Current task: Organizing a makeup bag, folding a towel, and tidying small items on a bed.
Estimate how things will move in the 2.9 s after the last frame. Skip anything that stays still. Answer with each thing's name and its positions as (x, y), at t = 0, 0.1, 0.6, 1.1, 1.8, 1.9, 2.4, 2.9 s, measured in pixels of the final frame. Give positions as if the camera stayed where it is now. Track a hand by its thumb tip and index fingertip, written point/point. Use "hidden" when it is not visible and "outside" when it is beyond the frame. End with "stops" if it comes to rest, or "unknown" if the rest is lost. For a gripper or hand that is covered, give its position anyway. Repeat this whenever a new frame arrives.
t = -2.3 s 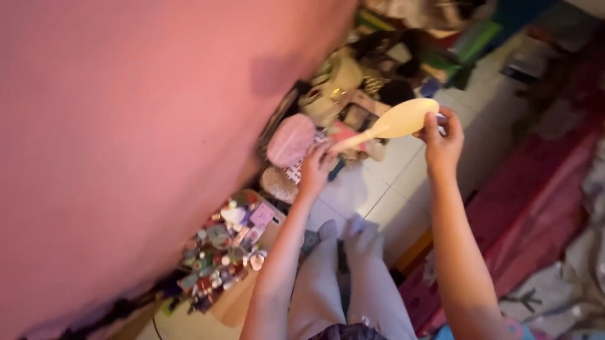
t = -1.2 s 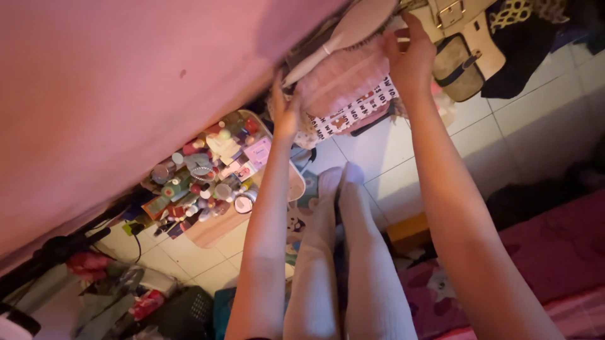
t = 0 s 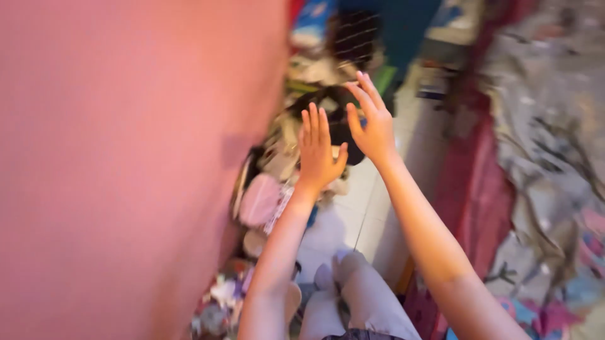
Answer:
left hand: (345, 145)/(321, 109) (397, 150)/(381, 110) outside outside outside outside outside outside
right hand: (350, 105)/(349, 84) (426, 103)/(433, 80) outside outside outside outside outside outside

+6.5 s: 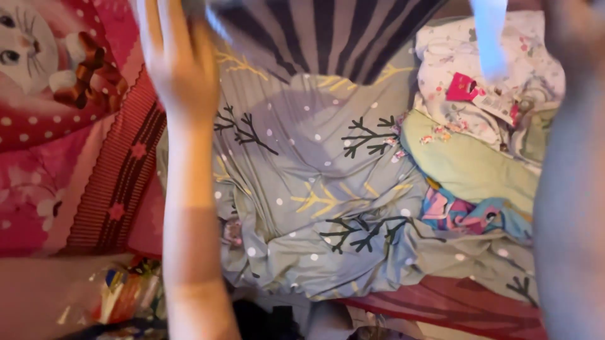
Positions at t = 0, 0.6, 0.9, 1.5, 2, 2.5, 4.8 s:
blue and white striped towel: (317, 38) (367, 142) (373, 156) (402, 110) (405, 116) (397, 120) (391, 123)
left hand: (194, 33)/outside (301, 213)/(306, 203) (312, 226)/(316, 217) (365, 62)/(364, 61) (402, 113)/(396, 92) (376, 147)/(369, 124) (369, 112)/(351, 106)
right hand: (561, 40)/(550, 25) (438, 234)/(430, 237) (439, 251)/(437, 259) (473, 94)/(472, 98) (413, 114)/(426, 98) (410, 148)/(427, 129) unknown

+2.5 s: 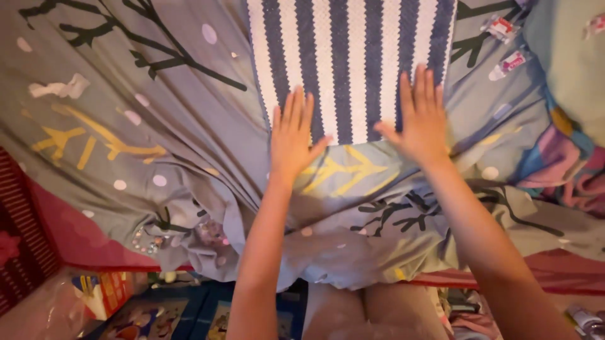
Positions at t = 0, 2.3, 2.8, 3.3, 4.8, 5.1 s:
blue and white striped towel: (350, 66) (340, 72) (357, 71) (390, 69) (353, 76) (351, 75)
left hand: (326, 128)/(300, 91) (293, 63)/(253, 62) unknown

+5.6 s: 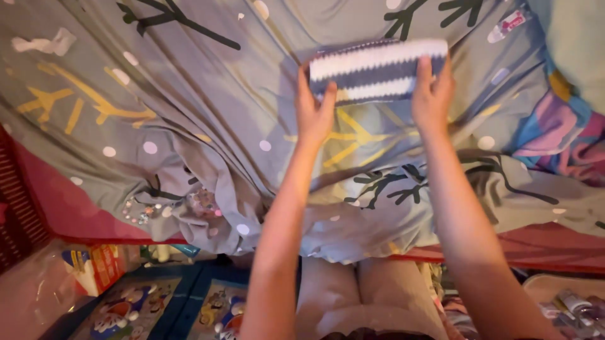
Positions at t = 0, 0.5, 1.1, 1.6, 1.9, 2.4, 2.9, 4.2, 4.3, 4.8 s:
blue and white striped towel: (374, 74) (365, 70) (349, 84) (344, 70) (349, 95) (314, 144) (252, 320) outside outside outside
left hand: (334, 81)/(315, 61) (323, 59)/(299, 39) (314, 59)/(286, 41) (293, 57)/(296, 76) (292, 89)/(293, 84) (211, 225)/(227, 198) outside outside outside outside
right hand: (425, 58)/(427, 48) (409, 34)/(433, 9) (377, 65)/(386, 35) (411, 51)/(404, 46) (421, 85)/(411, 71) (388, 160)/(388, 131) outside outside outside outside

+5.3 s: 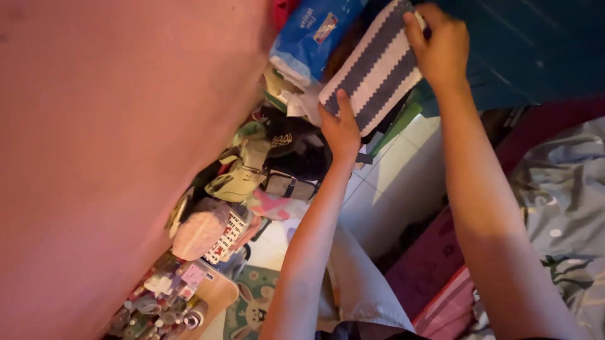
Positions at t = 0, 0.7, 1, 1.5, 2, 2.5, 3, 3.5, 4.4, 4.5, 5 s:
blue and white striped towel: (372, 68) (339, 89) (379, 84) (506, 116) (506, 116) hidden hidden hidden hidden hidden hidden
left hand: (342, 92)/(330, 90) (324, 98)/(294, 97) (371, 122)/(337, 104) outside outside outside outside outside outside outside outside
right hand: (409, 17)/(415, 13) (354, 73)/(358, 43) (424, 81)/(419, 55) outside outside outside outside outside outside outside outside

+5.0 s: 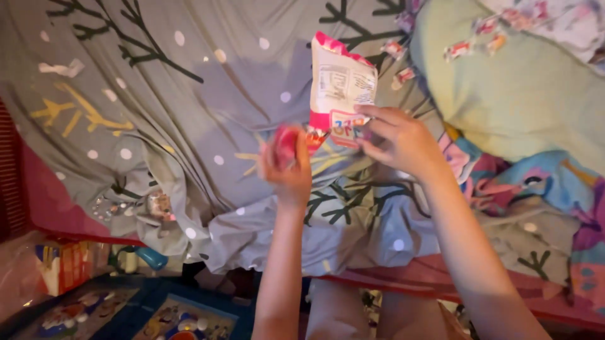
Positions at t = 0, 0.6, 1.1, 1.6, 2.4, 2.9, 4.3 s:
pink and white candy bag: (336, 94) (317, 67) (320, 57) (343, 86) (351, 89) (345, 91) (358, 83)
small wrapped candy: (393, 49) (393, 49) (393, 49) (393, 49) (423, 32) (409, 60) hidden
small wrapped candy: (406, 21) (406, 21) (406, 21) (406, 21) (406, 21) (406, 21) (435, 51)
left hand: (301, 150)/(276, 150) (332, 123)/(332, 108) (325, 114)/(324, 101) (349, 103)/(343, 108) (344, 99)/(342, 113) (336, 97)/(333, 110) (369, 97)/(362, 107)
right hand: (361, 143)/(371, 135) (380, 97)/(377, 82) (399, 72)/(414, 58) (373, 87)/(383, 86) (432, 47)/(436, 33) (411, 62)/(411, 71) (441, 60)/(443, 48)

